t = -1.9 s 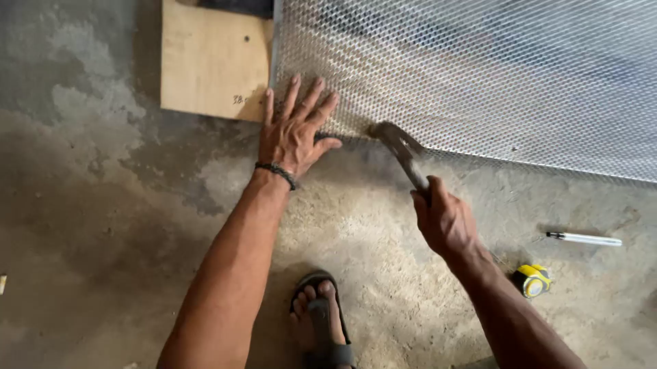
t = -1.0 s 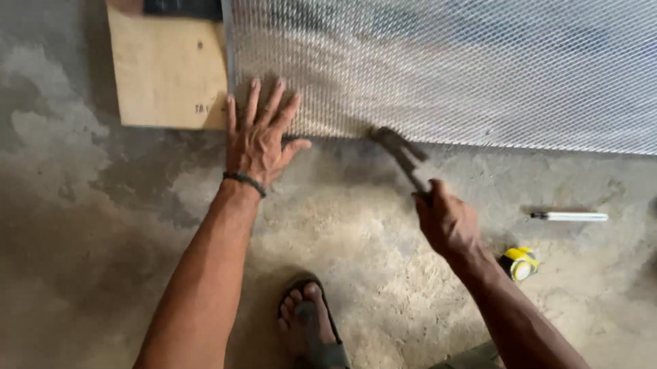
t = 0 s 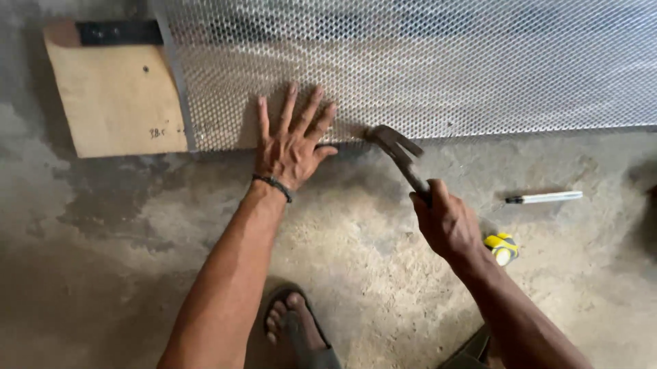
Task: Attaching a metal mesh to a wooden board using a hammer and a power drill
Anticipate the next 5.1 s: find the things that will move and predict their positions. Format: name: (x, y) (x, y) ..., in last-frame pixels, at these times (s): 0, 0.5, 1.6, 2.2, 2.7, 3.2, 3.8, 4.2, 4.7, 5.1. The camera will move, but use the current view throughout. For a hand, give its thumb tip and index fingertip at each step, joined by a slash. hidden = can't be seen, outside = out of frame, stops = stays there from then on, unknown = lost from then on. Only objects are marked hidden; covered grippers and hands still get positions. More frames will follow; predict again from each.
dark claw hammer: (407, 166) (439, 173) (466, 165) (488, 167) (475, 165) (470, 174) (494, 162) (516, 166) (507, 159) (562, 177)
left hand: (334, 151)/(333, 107) (334, 153)/(330, 109) (334, 151)/(333, 108) (413, 138)/(427, 88) (414, 138)/(430, 90) (430, 148)/(447, 93) (446, 140)/(463, 93) (443, 141)/(460, 93) (443, 140)/(463, 93) (443, 136)/(461, 87)
right hand: (413, 199)/(424, 192) (435, 209)/(455, 204) (468, 198)/(479, 194) (478, 203)/(489, 193) (470, 195)/(482, 188) (466, 200)/(481, 201) (493, 191)/(504, 190) (509, 196)/(525, 192) (511, 189)/(524, 187) (582, 211)/(598, 210)

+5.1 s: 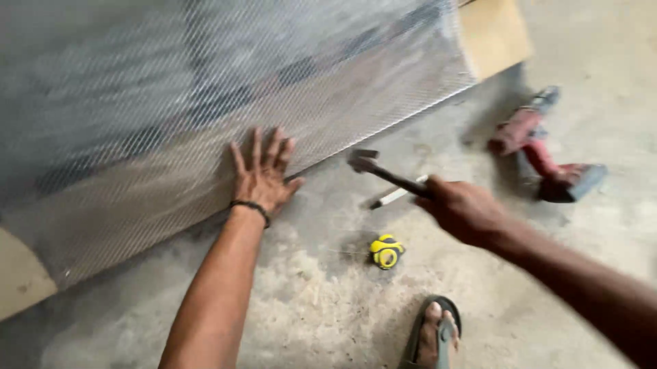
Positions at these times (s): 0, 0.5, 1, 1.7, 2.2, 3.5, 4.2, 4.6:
dark claw hammer: (396, 179) (510, 116) (512, 116) (492, 109) (470, 113) (449, 130) (444, 127) (423, 145)
right hand: (423, 201)/(436, 194) (501, 138)/(506, 146) (490, 143)/(497, 145) (482, 138)/(487, 140) (472, 141)/(477, 144) (448, 154)/(461, 158) (448, 154)/(457, 152) (431, 165)/(443, 165)

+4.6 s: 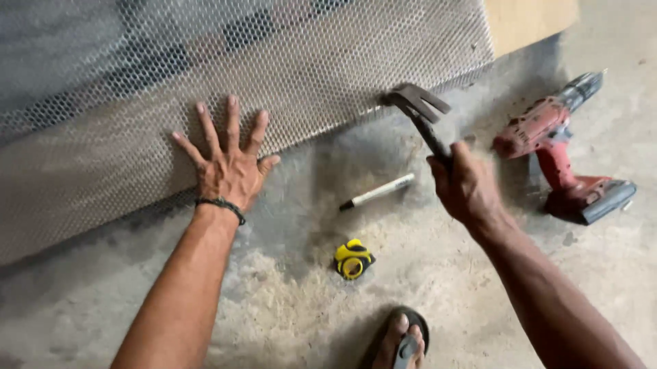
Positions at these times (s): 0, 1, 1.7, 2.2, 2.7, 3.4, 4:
dark claw hammer: (427, 131) (391, 131) (375, 142) (352, 153) (378, 145) (421, 142) (526, 186)
left hand: (276, 157)/(264, 112) (276, 158)/(261, 113) (277, 154)/(263, 108) (276, 158)/(264, 114) (273, 159)/(261, 114) (264, 149)/(253, 102) (401, 82)/(405, 37)
right hand: (433, 158)/(448, 161) (408, 161)/(422, 160) (385, 173)/(400, 164) (368, 183)/(383, 176) (390, 176)/(404, 172) (418, 177)/(426, 184) (520, 213)/(523, 220)

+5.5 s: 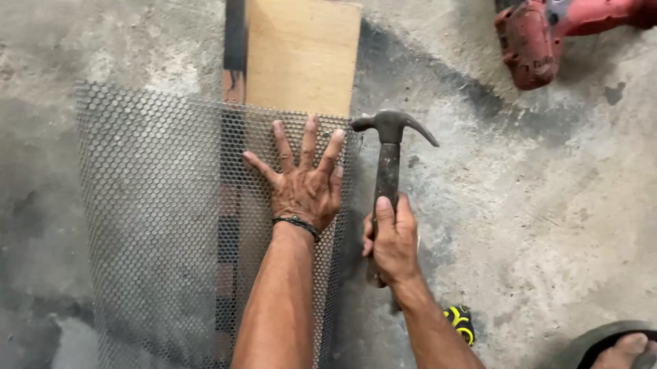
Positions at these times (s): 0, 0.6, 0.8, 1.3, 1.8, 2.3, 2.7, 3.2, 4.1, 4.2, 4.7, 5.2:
dark claw hammer: (387, 179) (396, 193) (402, 181) (398, 201) (392, 216) (391, 236) (424, 224) (417, 244) (366, 209) (370, 209) (356, 240) (356, 255)
left hand: (336, 169)/(340, 132) (338, 167)/(338, 131) (337, 168)/(338, 131) (336, 170)/(338, 133) (331, 167)/(335, 132) (329, 169)/(330, 138) (336, 175)/(335, 138) (337, 172)/(337, 134) (322, 191)/(321, 132) stops
right hand: (386, 200)/(375, 203) (390, 214)/(373, 213) (398, 206)/(381, 202) (391, 225)/(374, 219) (381, 243)/(368, 232) (390, 259)/(380, 263) (422, 247)/(416, 258) (411, 263)/(407, 266) (365, 221)/(383, 192) (365, 220)/(390, 193) (352, 252)/(374, 220) (354, 273)/(375, 242)

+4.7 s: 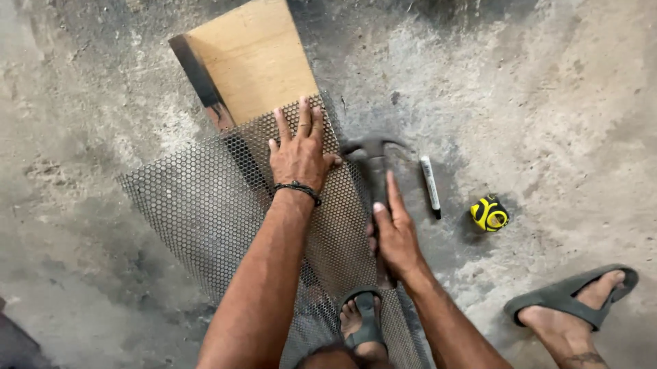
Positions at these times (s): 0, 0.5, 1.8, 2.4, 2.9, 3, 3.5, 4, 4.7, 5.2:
dark claw hammer: (379, 195) (384, 206) (395, 223) (379, 224) (383, 235) (386, 236) (381, 245) (401, 253) (389, 265) (406, 267)
left hand: (338, 158)/(316, 109) (338, 162)/(314, 110) (338, 176)/(305, 106) (335, 193)/(317, 122) (336, 197)/(316, 128) (327, 184)/(318, 129) (346, 203)/(311, 131) (344, 226)/(314, 154) (341, 225)/(317, 162) (349, 245)/(331, 184)
right hand: (379, 206)/(389, 173) (386, 223)/(396, 190) (397, 238)/(409, 209) (381, 239)/(389, 210) (385, 250)/(393, 223) (388, 251)/(397, 223) (382, 260)/(393, 233) (401, 270)/(411, 240) (390, 279)/(395, 251) (406, 285)/(416, 256)

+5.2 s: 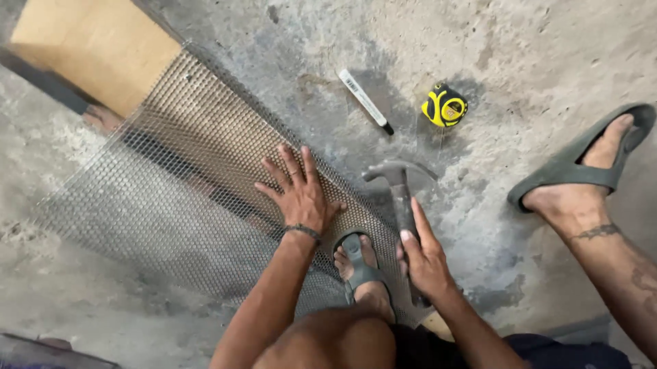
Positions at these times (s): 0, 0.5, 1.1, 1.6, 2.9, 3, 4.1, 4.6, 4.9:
dark claw hammer: (404, 215) (408, 229) (415, 249) (413, 230) (391, 220) (377, 207) (315, 110) (269, 67) (253, 41)
left hand: (341, 205)/(302, 147) (341, 206)/(303, 150) (351, 208)/(305, 152) (349, 209)/(302, 147) (294, 169)/(273, 138) (291, 167)/(271, 137) (283, 163)/(257, 133) stops
right hand: (407, 233)/(414, 201) (412, 243)/(420, 211) (420, 267)/(422, 234) (414, 255)/(417, 227) (392, 235)/(399, 224) (390, 223)/(399, 213) (318, 140)/(338, 131) (279, 101)/(305, 92) (265, 78)/(291, 70)

